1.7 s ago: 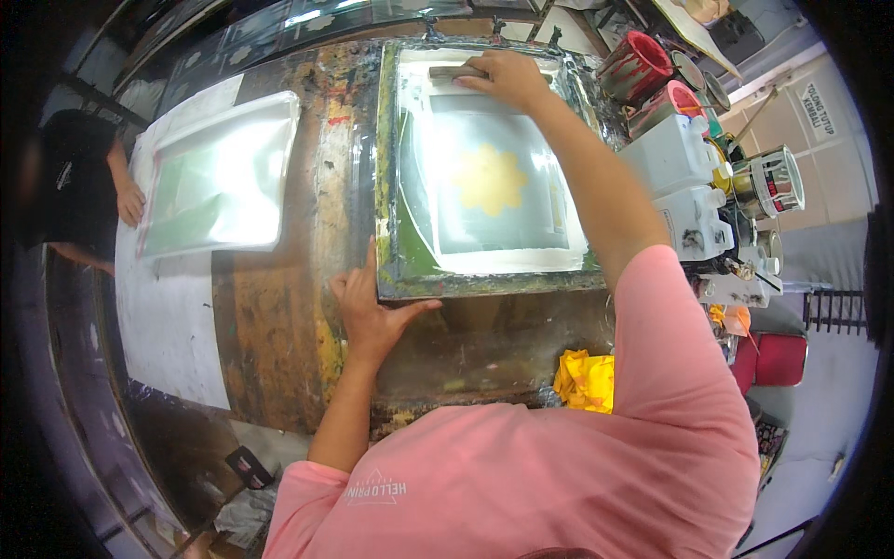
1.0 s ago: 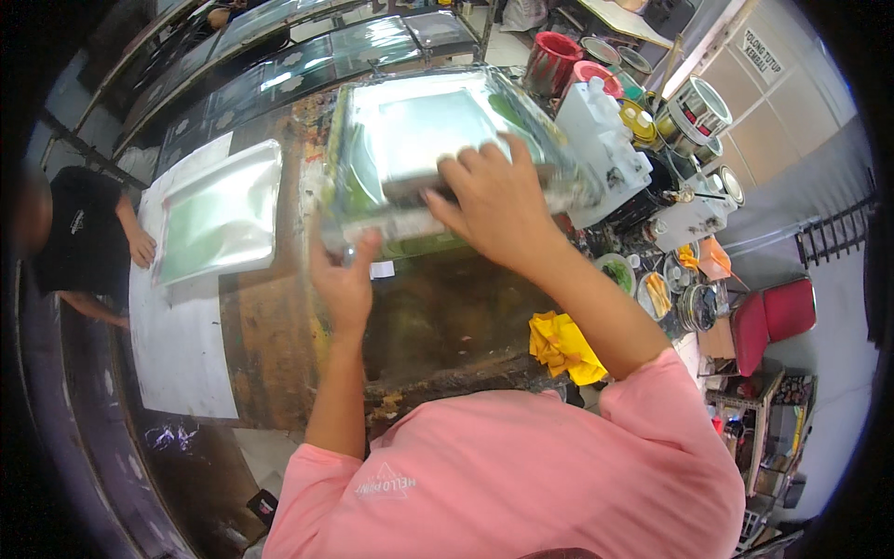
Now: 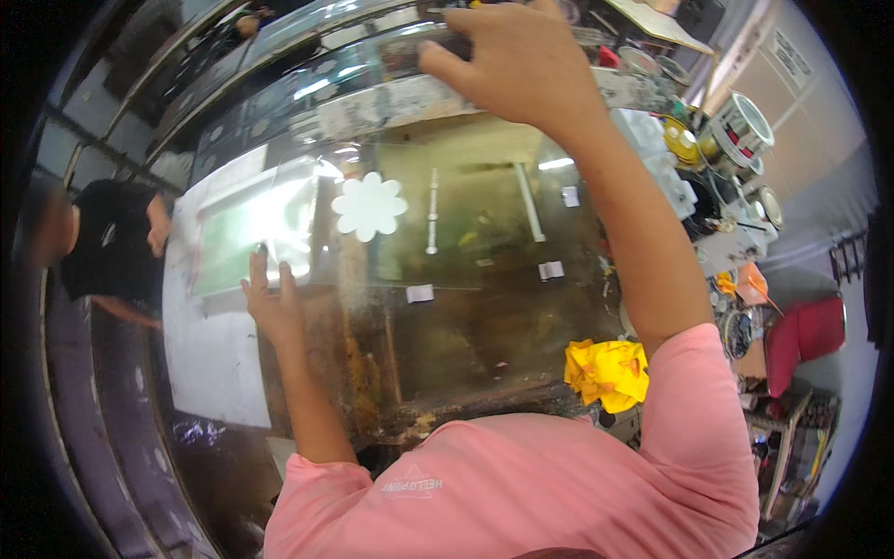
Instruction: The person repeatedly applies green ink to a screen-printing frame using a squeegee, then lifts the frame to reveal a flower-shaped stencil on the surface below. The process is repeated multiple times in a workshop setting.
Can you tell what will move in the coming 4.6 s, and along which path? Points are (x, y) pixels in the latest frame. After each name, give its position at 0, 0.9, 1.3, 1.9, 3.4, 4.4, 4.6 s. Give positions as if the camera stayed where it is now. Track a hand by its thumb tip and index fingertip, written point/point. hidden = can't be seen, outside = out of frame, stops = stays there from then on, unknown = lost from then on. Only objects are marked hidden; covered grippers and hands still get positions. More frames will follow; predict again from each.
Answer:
wooden screen-printing frame: (454, 87) (428, 103) (421, 87) (443, 91) (413, 94) (479, 198) (479, 198)
wooden squeegee: (489, 35) (495, 59) (479, 42) hidden hidden (496, 216) (472, 136)
clear plastic sheet: (370, 207) (174, 301) (152, 364) (152, 364) hidden hidden hidden
clear plastic sheet: hidden hidden (247, 237) (481, 218) (464, 228) hidden hidden
left hand: (282, 263)/(263, 249) (297, 264)/(284, 245) (309, 232)/(312, 228) (551, 290)/(517, 227) (553, 293)/(521, 238) (450, 318)/(396, 275) (449, 317)/(391, 271)
right hand: (429, 51)/(472, 45) (449, 66)/(480, 54) (436, 50)/(472, 40) (424, 42)/(466, 37) (431, 44)/(471, 39) (470, 231)/(474, 210) (448, 149)/(457, 136)

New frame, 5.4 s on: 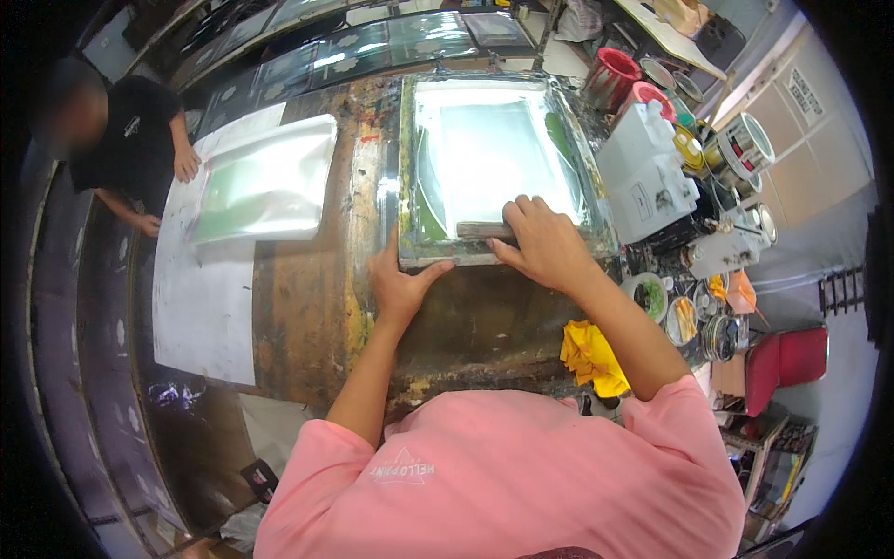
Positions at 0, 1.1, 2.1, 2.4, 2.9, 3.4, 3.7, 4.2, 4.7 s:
wooden screen-printing frame: (496, 168) (552, 75) (530, 151) (520, 154) (521, 151) (510, 154) (510, 159) (500, 148) (497, 148)
wooden squeegee: (514, 231) (523, 37) (533, 205) stops
clear plastic sheet: hidden (466, 145) (575, 538) (575, 538) (575, 538) (575, 538) (575, 538) (575, 538) hidden
silver ink can: (736, 150) (736, 150) (736, 150) (736, 150) (731, 142) (755, 128) (642, 63) (553, 48) (555, 63)
left hand: (450, 260)/(398, 221) (331, 191)/(314, 168) (474, 229)/(478, 193) (463, 236)/(472, 195) (465, 238)/(472, 200) (476, 240)/(482, 203) (483, 238)/(488, 201) (487, 227)/(497, 203) (500, 225)/(501, 202)
right hand: (495, 241)/(512, 216) (458, 29)/(501, 30) (510, 215)/(524, 171) (739, 152)/(786, 140) (723, 137)/(754, 141) (757, 126)/(768, 104) (635, 67)/(667, 33) (555, 78)/(556, 17) (556, 91)/(535, 33)

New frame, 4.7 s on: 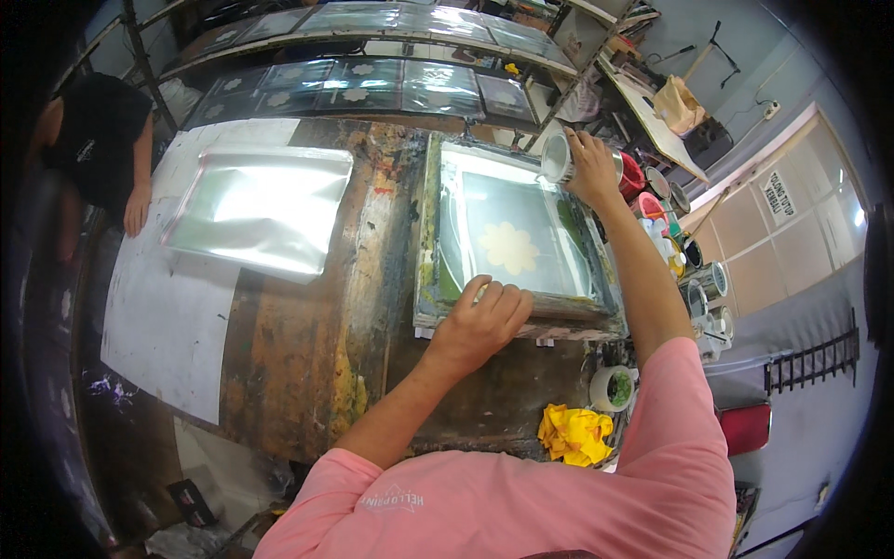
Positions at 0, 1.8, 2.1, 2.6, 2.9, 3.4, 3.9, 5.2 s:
silver ink can: (577, 161) (581, 154) (582, 146) (573, 135) (569, 128) stops
right hand: (568, 185)/(567, 127) (575, 166)/(556, 125) (571, 152)/(549, 123) (556, 158)/(530, 127) stops

